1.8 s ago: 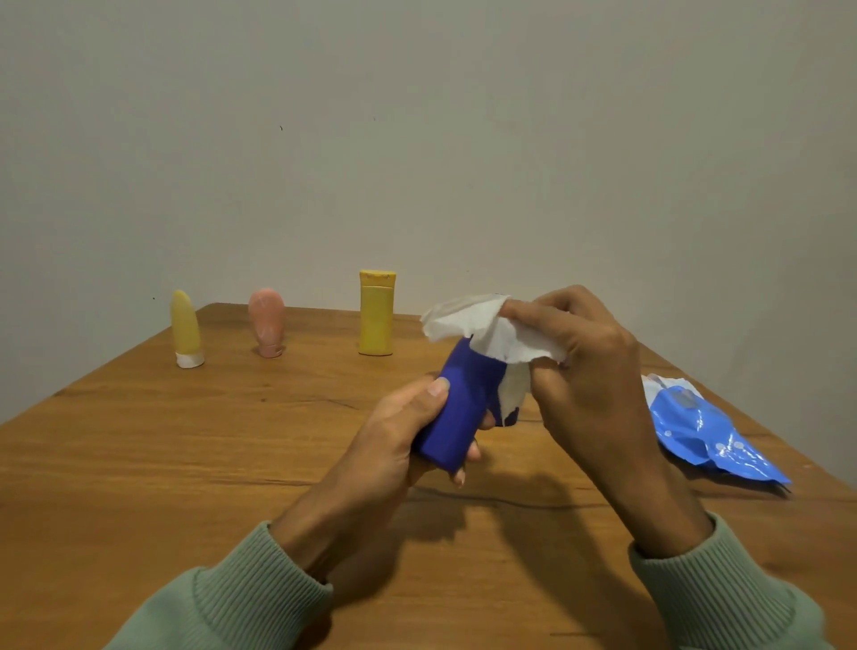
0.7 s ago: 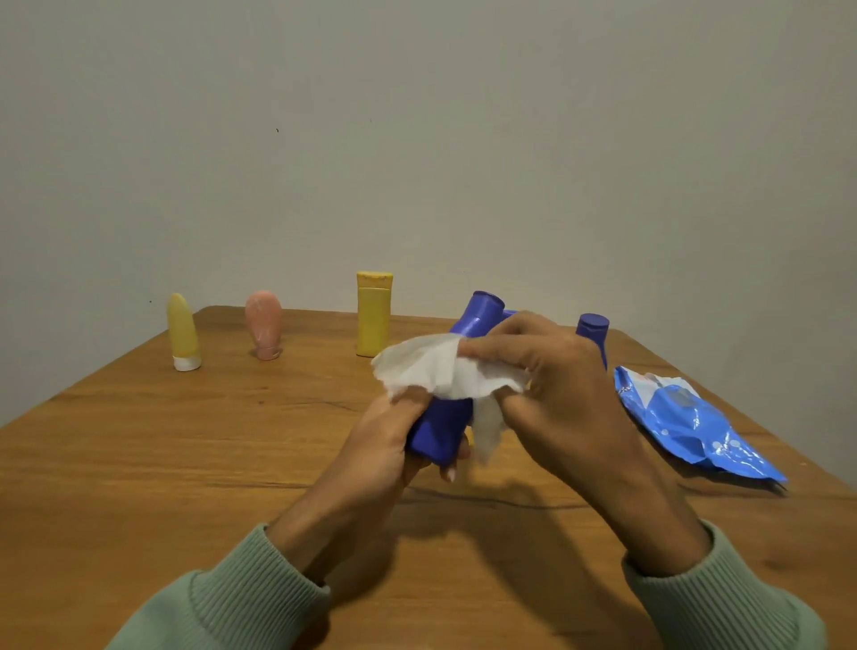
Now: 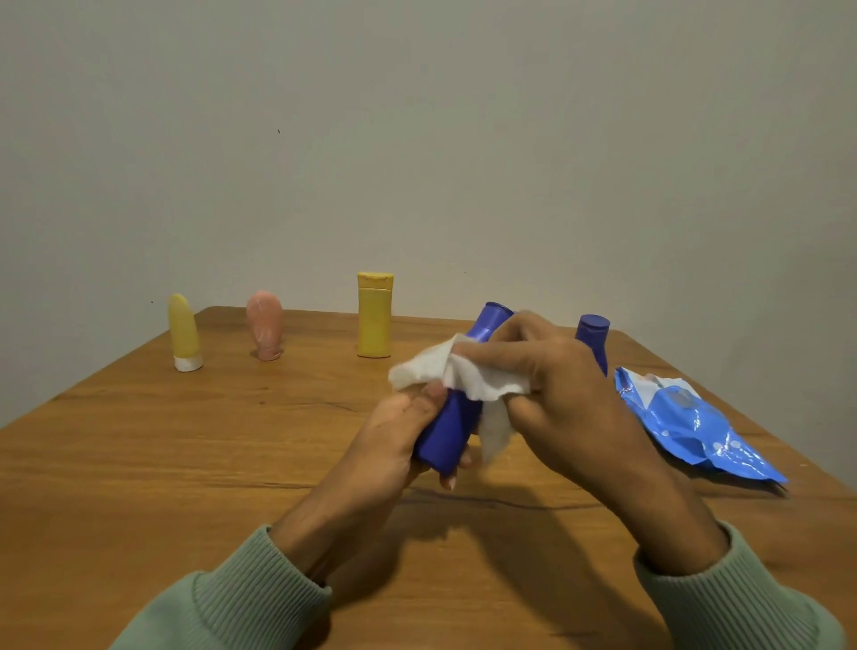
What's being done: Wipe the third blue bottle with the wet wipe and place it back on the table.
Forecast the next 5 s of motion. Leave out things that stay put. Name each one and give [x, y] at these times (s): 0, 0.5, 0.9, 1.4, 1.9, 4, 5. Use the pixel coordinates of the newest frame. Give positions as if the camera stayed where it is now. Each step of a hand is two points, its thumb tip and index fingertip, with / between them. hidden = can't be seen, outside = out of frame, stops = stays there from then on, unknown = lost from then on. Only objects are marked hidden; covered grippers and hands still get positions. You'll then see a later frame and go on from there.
blue plastic bottle: [463, 387] [467, 387] [461, 382] [445, 369] [446, 369] [450, 370] [428, 367]
white wet wipe: [465, 374] [493, 339] [485, 341] [461, 347] [444, 371] [444, 373] [433, 435]
left hand: [448, 376]/[475, 385] [447, 381]/[481, 399] [442, 371]/[476, 386] [427, 365]/[467, 367] [424, 376]/[456, 361] [430, 375]/[457, 354] [403, 351]/[453, 371]
right hand: [492, 379]/[450, 336] [524, 361]/[487, 306] [520, 361]/[478, 304] [486, 373]/[456, 324] [447, 399]/[434, 340] [452, 367]/[449, 339] [423, 431]/[404, 406]

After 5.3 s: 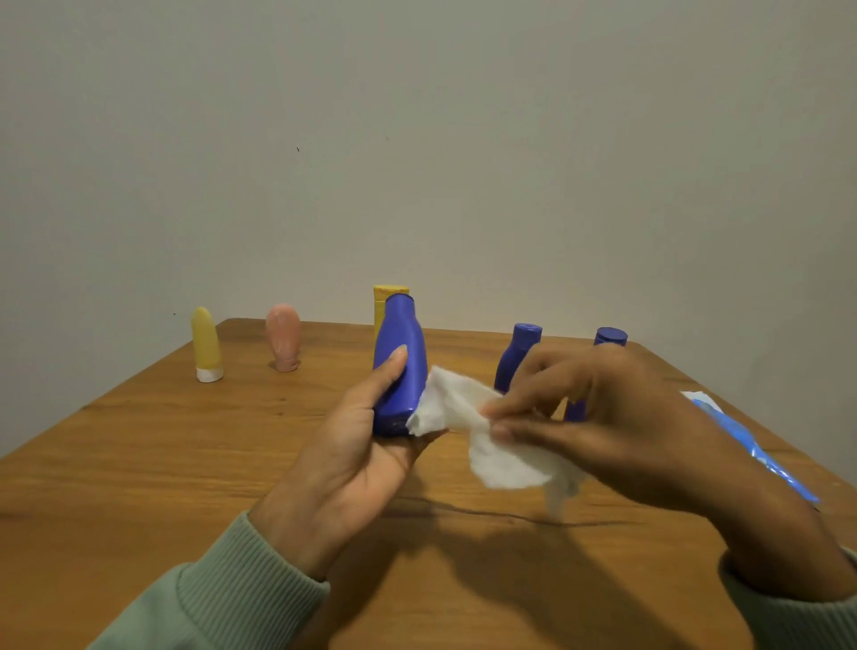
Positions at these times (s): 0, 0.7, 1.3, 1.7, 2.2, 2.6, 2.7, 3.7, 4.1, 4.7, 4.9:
blue plastic bottle: [399, 367] [406, 393] [404, 401] [403, 397] [405, 393] [397, 383] [398, 384] [401, 388] stops
white wet wipe: [493, 432] [407, 415] [426, 394] [440, 383] [416, 447] [401, 429] [415, 433] [416, 454] [418, 446] [419, 457] [428, 442]
left hand: [416, 353]/[436, 358] [434, 364]/[447, 381] [421, 381]/[443, 365] [416, 380]/[440, 373] [425, 374]/[444, 391] [414, 364]/[432, 396] [421, 364]/[444, 391] [422, 368]/[445, 389] [424, 372]/[447, 388] [428, 375]/[447, 398] [424, 371]/[446, 386]
right hand: [494, 430]/[478, 414] [421, 424]/[415, 396] [441, 402]/[441, 384] [464, 385]/[459, 365] [436, 441]/[430, 417] [399, 440]/[401, 416] [422, 428]/[426, 400] [424, 437]/[418, 413] [429, 425]/[426, 404] [421, 443]/[419, 422] [431, 418]/[429, 400]

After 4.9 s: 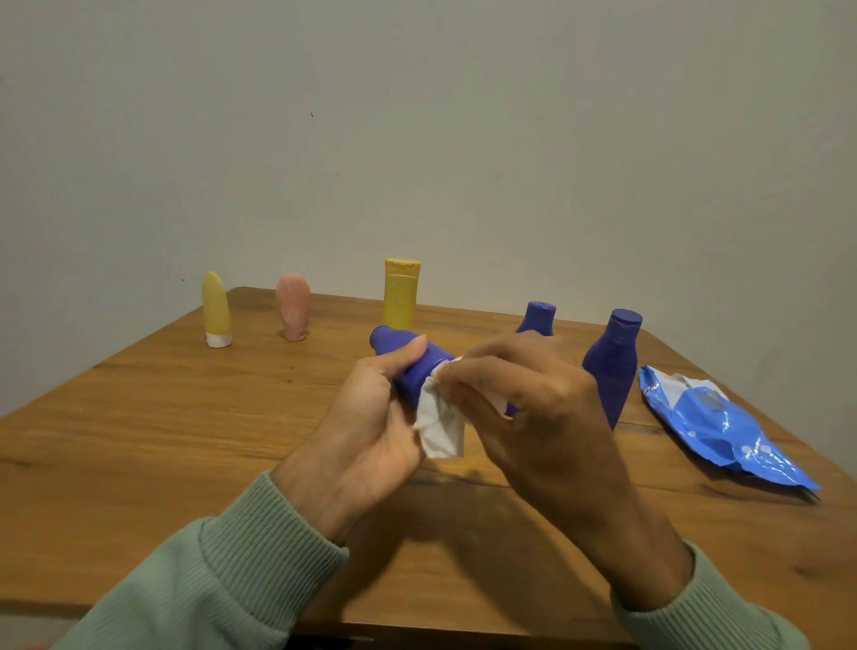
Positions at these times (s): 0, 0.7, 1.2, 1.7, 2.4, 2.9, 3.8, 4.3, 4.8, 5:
blue plastic bottle: [415, 362] [415, 360] [419, 362] [434, 353] [432, 337] [428, 343] [448, 350] [467, 372] [464, 365] [458, 358]
white wet wipe: [442, 409] [432, 410] [454, 396] [471, 414] [483, 431] [428, 439] [442, 413] [487, 377] [478, 381] [514, 358]
left hand: [438, 340]/[459, 357] [435, 335]/[452, 356] [439, 337]/[463, 349] [438, 316]/[499, 371] [420, 315]/[474, 323] [373, 301]/[485, 327] [435, 305]/[499, 375] [482, 339]/[519, 376] [446, 320]/[527, 372] [437, 311]/[530, 355]
right hand: [447, 385]/[444, 369] [436, 398]/[437, 372] [466, 371]/[459, 355] [454, 381]/[450, 358] [466, 403]/[455, 378] [416, 436]/[401, 399] [442, 400]/[428, 363] [473, 348]/[480, 321] [472, 357]/[473, 330] [512, 320]/[518, 295]

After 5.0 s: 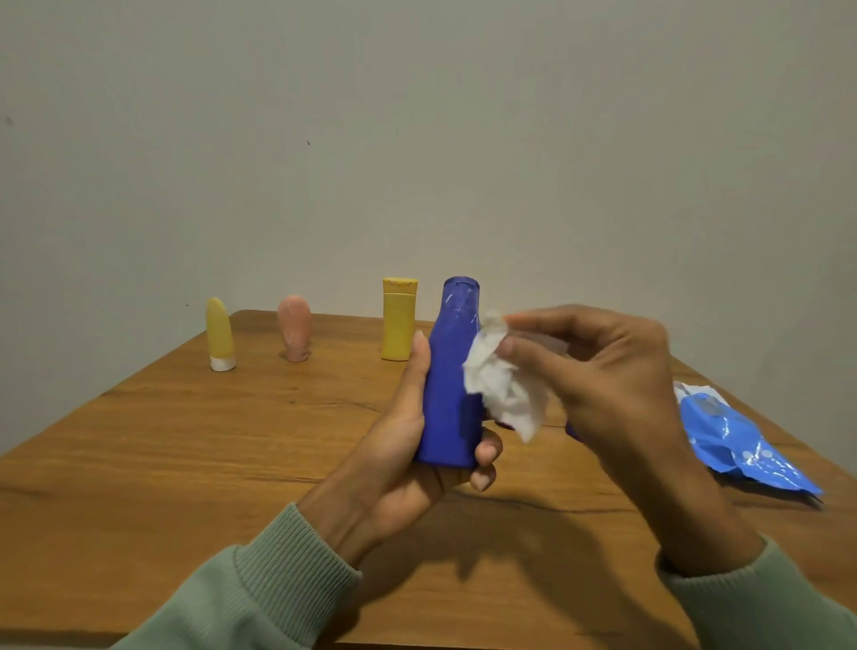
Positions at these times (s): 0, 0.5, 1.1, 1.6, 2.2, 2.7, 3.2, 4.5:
blue plastic bottle: [453, 377] [468, 391] [470, 400] [462, 391] [479, 406] [485, 409] [485, 403] [470, 400]
white wet wipe: [505, 375] [501, 377] [484, 379] [460, 393] [493, 380] [505, 362] [513, 360] [523, 359]
left hand: [431, 332]/[522, 371] [448, 346]/[531, 385] [452, 357]/[517, 413] [436, 348]/[508, 405] [455, 364]/[521, 418] [476, 376]/[519, 421] [489, 386]/[509, 417] [453, 364]/[531, 411]
right hand: [502, 338]/[507, 314] [495, 352]/[495, 328] [474, 361]/[480, 330] [459, 375]/[448, 348] [493, 360]/[482, 331] [511, 349]/[508, 321] [513, 350]/[511, 319] [521, 329]/[519, 302]

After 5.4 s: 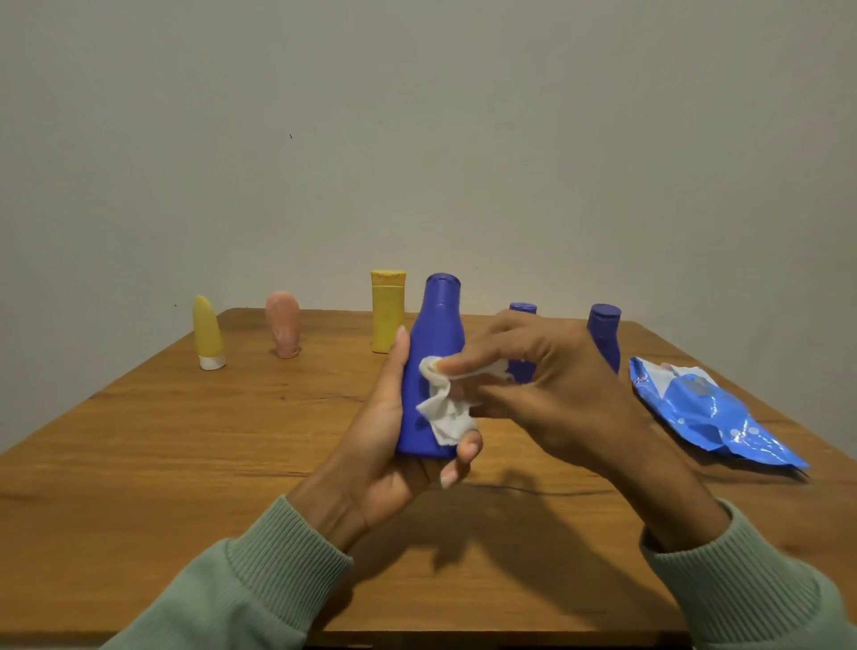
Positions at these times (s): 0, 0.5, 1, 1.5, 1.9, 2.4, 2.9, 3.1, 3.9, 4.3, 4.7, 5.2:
blue plastic bottle: [434, 369] [434, 366] [411, 347] [433, 363] [431, 365] [451, 374] [476, 394] [468, 388] [415, 359] [397, 366] stops
white wet wipe: [450, 399] [467, 363] [437, 417] [429, 434] [430, 436] [463, 387] [485, 372] [472, 395] [463, 442] [466, 409] [417, 423] [437, 408]
left hand: [414, 329]/[497, 362] [417, 325]/[492, 341] [378, 310]/[471, 345] [390, 324]/[488, 390] [389, 325]/[475, 352] [454, 355]/[484, 363] [494, 387]/[506, 372] [485, 396]/[495, 385] [405, 322]/[451, 348] [385, 330]/[426, 361] [405, 338]/[445, 369] [399, 337]/[437, 359]
right hand: [453, 382]/[437, 354] [466, 343]/[465, 314] [435, 402]/[419, 377] [421, 414]/[406, 391] [420, 412]/[405, 392] [448, 362]/[447, 335] [476, 335]/[475, 312] [456, 373]/[447, 346] [449, 415]/[428, 391] [453, 382]/[439, 359] [411, 431]/[407, 393] [429, 398]/[427, 366]

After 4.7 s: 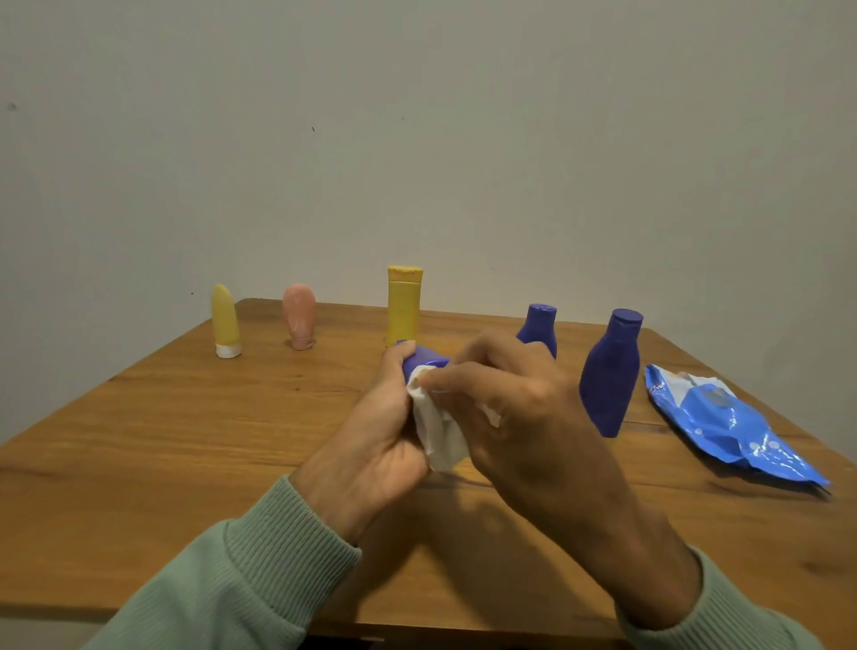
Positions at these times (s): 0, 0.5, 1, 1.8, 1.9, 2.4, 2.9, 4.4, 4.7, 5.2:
blue plastic bottle: [423, 365] [419, 363] [425, 354] [465, 380] [463, 374] [447, 379] [443, 384] [446, 387] [446, 399] [450, 400]
white wet wipe: [441, 418] [462, 404] [468, 420] [551, 349] [545, 350] [508, 399] [491, 390] [503, 397] [497, 405] [510, 411]
left hand: [429, 333]/[467, 366] [423, 331]/[460, 355] [433, 336]/[470, 376] [480, 410]/[488, 379] [475, 413]/[479, 390] [464, 410]/[475, 367] [460, 403]/[471, 364] [459, 409]/[472, 372] [449, 428]/[460, 403] [455, 433]/[474, 379]
right hand: [434, 426]/[432, 387] [454, 394]/[454, 361] [447, 396]/[429, 364] [540, 312]/[535, 285] [536, 314]/[527, 287] [491, 375]/[475, 345] [480, 372]/[468, 341] [485, 375]/[468, 348] [475, 376]/[462, 355] [484, 382]/[467, 360]

